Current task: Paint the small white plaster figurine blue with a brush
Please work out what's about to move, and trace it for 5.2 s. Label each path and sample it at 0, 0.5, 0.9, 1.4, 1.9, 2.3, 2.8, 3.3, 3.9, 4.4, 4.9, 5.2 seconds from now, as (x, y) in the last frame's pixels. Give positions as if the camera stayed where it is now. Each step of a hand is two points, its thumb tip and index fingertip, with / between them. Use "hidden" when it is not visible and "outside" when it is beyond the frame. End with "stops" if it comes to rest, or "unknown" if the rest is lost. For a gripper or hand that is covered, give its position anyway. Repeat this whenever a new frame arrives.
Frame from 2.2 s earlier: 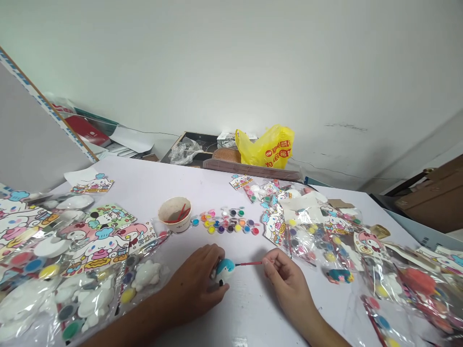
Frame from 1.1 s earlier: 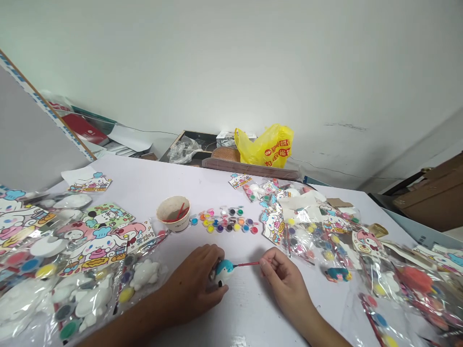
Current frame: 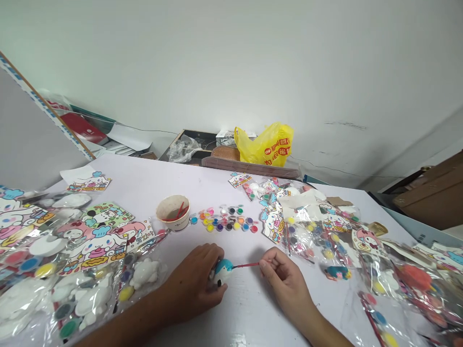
thin red paintbrush: (250, 264) (250, 262) (251, 262) (250, 264) (251, 266) (254, 261) (250, 265) (254, 257) (203, 215) (200, 215) stops
right hand: (261, 259)/(264, 272) (261, 257)/(265, 272) (263, 256)/(266, 271) (261, 258)/(267, 274) (262, 258)/(268, 275) (266, 255)/(271, 273) (262, 257)/(267, 276) (266, 252)/(268, 269) (203, 213)/(208, 218) (201, 216)/(205, 222) stops

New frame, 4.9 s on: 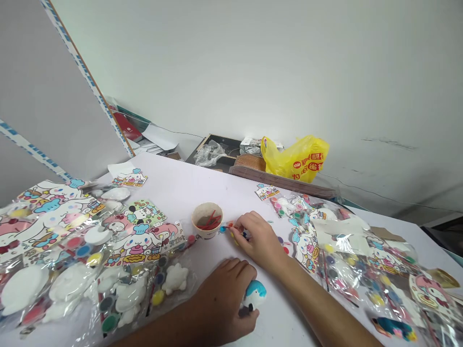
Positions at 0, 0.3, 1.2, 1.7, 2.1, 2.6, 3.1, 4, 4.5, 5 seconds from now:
thin red paintbrush: (231, 227) (231, 228) (234, 228) (236, 228) (236, 228) (236, 227) (237, 228) (236, 227) (237, 225) (301, 261)
right hand: (233, 228)/(237, 236) (234, 229)/(237, 238) (236, 228)/(243, 237) (238, 227)/(246, 236) (237, 229)/(245, 236) (240, 227)/(248, 234) (240, 227)/(248, 235) (241, 225)/(248, 233) (242, 222)/(250, 230) (312, 246)/(315, 271)

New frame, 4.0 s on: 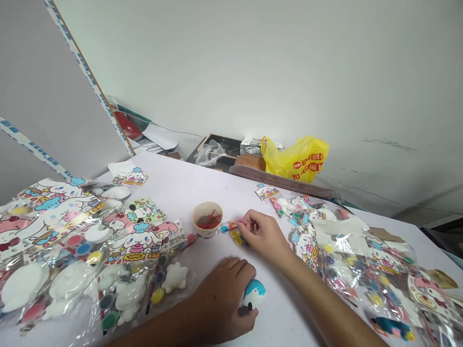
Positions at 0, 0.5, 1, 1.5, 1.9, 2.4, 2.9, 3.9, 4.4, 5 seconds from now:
thin red paintbrush: (236, 227) (237, 224) (301, 261) (286, 292) stops
right hand: (241, 224)/(248, 232) (242, 221)/(250, 230) (312, 246)/(314, 270) (302, 282)/(302, 304) (300, 280)/(301, 303) (303, 281)/(303, 304) (302, 282)/(303, 305) stops

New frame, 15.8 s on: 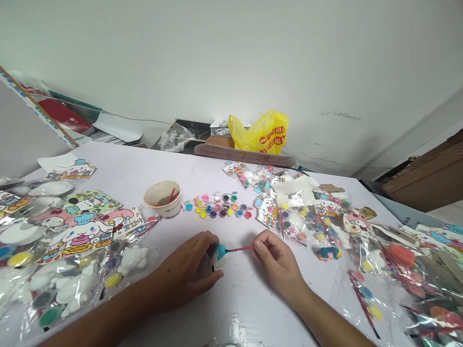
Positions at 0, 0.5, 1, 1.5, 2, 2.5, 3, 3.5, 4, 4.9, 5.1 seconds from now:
right hand: (256, 239)/(256, 255) (257, 237)/(257, 253) (257, 237)/(258, 253) (257, 237)/(257, 257) (257, 236)/(258, 258) (257, 236)/(258, 258) (257, 236)/(258, 259) (257, 235)/(259, 260) (258, 235)/(260, 258) (249, 242)/(255, 257) (248, 244)/(255, 259)

